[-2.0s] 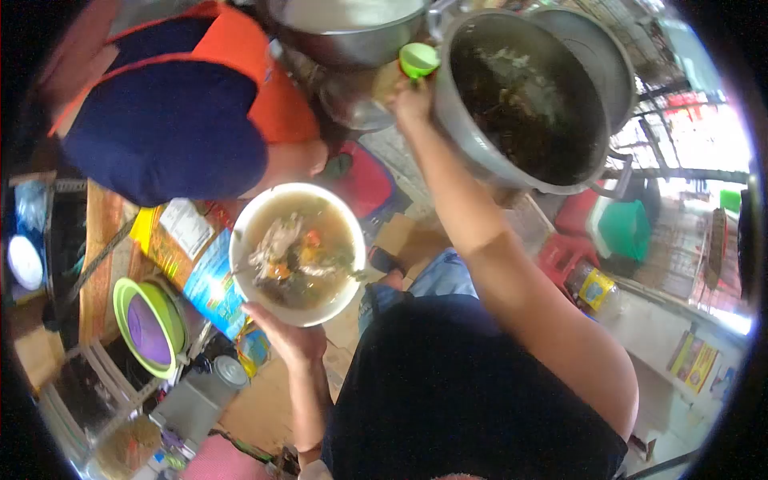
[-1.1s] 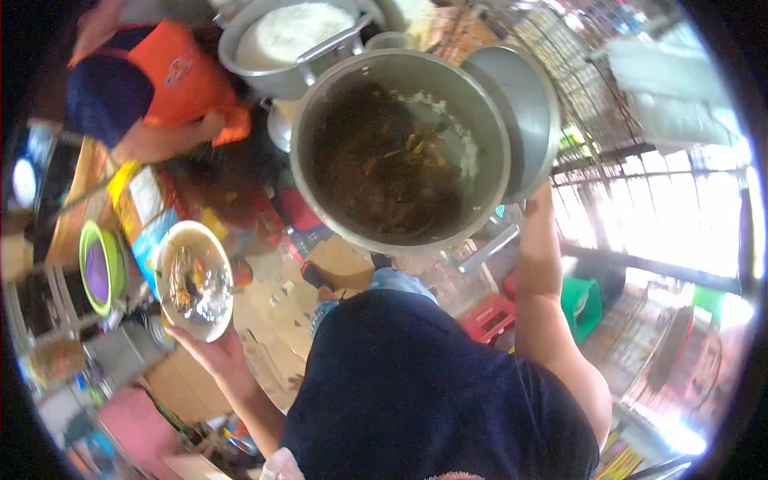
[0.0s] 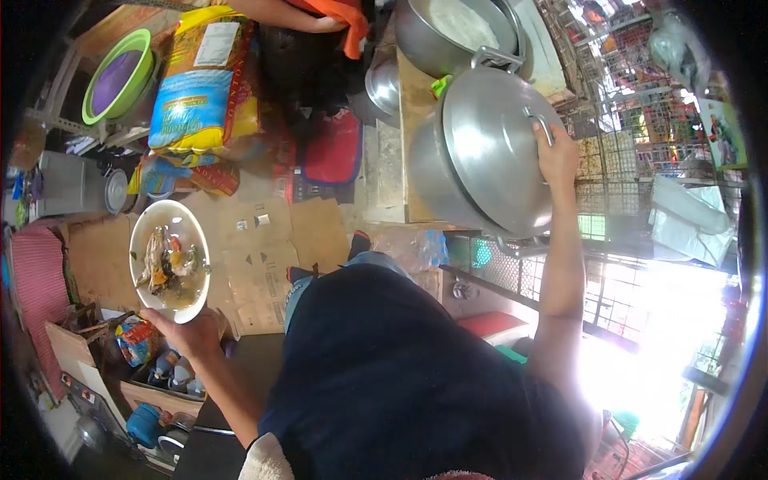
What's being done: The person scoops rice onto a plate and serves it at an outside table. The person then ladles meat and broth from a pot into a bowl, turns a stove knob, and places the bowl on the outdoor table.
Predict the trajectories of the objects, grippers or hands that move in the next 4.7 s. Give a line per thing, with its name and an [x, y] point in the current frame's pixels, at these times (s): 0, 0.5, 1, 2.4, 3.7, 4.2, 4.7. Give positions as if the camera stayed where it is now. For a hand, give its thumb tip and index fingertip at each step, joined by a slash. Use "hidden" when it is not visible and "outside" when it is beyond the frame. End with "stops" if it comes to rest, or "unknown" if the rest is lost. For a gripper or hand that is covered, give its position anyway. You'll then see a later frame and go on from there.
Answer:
white bowl of meat soup: [169, 260] [115, 314] [93, 349] [75, 391] [75, 388] [79, 385] [94, 369]
large aluminium pot lid: [502, 149] [471, 153] hidden hidden hidden hidden hidden
purple cloth: hidden hidden hidden hidden [86, 454] [94, 446] [78, 381]
left hand: [142, 310]/[151, 274] [109, 353]/[112, 322] [101, 385]/[100, 366] [79, 405]/[83, 401] [63, 387]/[76, 384] [67, 383]/[79, 381] [79, 368]/[93, 362]
right hand: [538, 125]/[549, 125] [507, 112]/[522, 98] [125, 172]/[129, 169] [27, 236]/[31, 234] [90, 459]/[94, 463] [96, 449]/[100, 454] [78, 385]/[80, 388]

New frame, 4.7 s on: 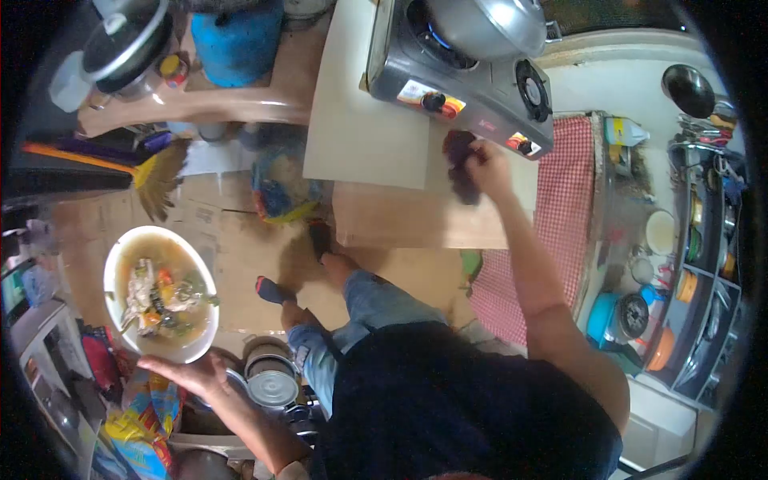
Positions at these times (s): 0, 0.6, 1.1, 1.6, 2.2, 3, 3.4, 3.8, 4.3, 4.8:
white bowl of meat soup: [161, 294] [157, 296] [165, 302] [166, 305] [164, 311] [164, 314] [163, 317] [156, 337] [95, 405] hidden
purple cloth: [461, 166] [426, 190] [426, 190] [426, 190] [426, 190] [426, 190] [426, 190] [426, 190] [426, 190] hidden
black stove knob: [433, 102] [430, 105] [424, 108] [414, 112] [400, 119] [384, 126] [378, 128] [384, 131] [394, 135] hidden
left hand: [137, 365]/[140, 326] [139, 339]/[149, 328] [152, 341]/[157, 327] [172, 337]/[157, 339] [171, 337]/[159, 336] [180, 337]/[160, 341] [176, 338]/[157, 343] [153, 381]/[158, 357] [109, 442]/[102, 412] unknown
right hand: [471, 157]/[473, 146] [436, 108]/[456, 106] [441, 104]/[459, 107] [441, 103]/[459, 106] [438, 103]/[458, 107] [440, 102]/[458, 108] [440, 102]/[460, 109] [466, 208]/[470, 203] [326, 286]/[332, 286] [89, 229]/[98, 226]

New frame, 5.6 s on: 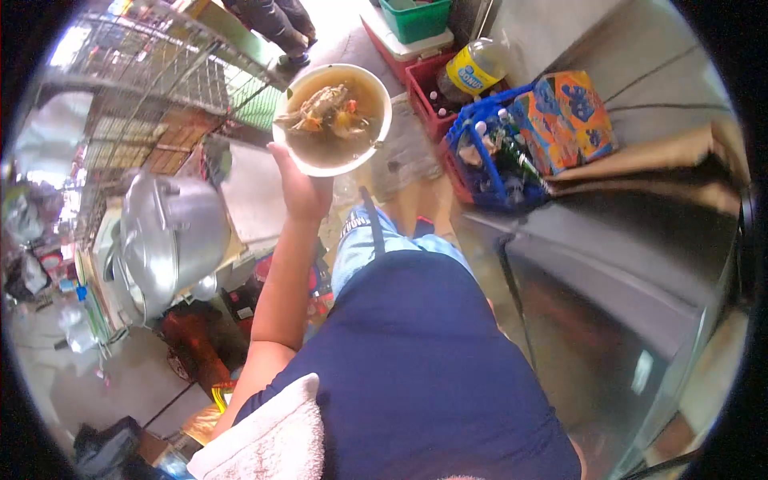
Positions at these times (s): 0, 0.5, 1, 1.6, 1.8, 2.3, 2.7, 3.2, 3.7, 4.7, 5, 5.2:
white bowl of meat soup: [332, 119] outside outside outside outside outside outside outside outside outside outside outside
left hand: [274, 146]/[308, 118] outside outside outside outside outside outside outside outside outside outside outside
right hand: [477, 291]/[475, 297] [446, 202]/[445, 211] [442, 125]/[440, 130] [361, 116]/[360, 117] [319, 125]/[321, 129] [339, 103]/[336, 102] [340, 80]/[334, 80] [382, 8]/[380, 11] outside outside outside outside

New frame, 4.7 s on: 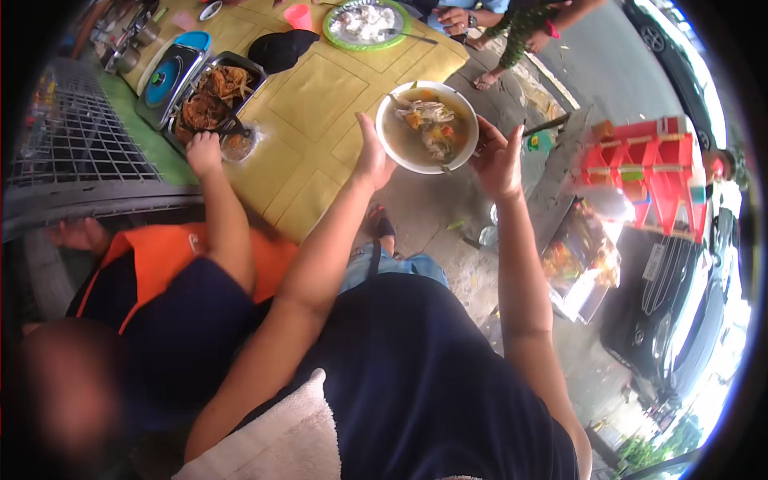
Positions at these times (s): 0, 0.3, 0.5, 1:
white bowl of meat soup: [426, 127] [373, 84] [350, 75] [329, 66]
left hand: [359, 112]/[407, 107] [312, 80]/[352, 76] [297, 76]/[326, 78] [286, 65]/[309, 70]
right hand: [522, 124]/[469, 116] [455, 67]/[410, 73] [416, 52]/[380, 63] [383, 43]/[358, 58]

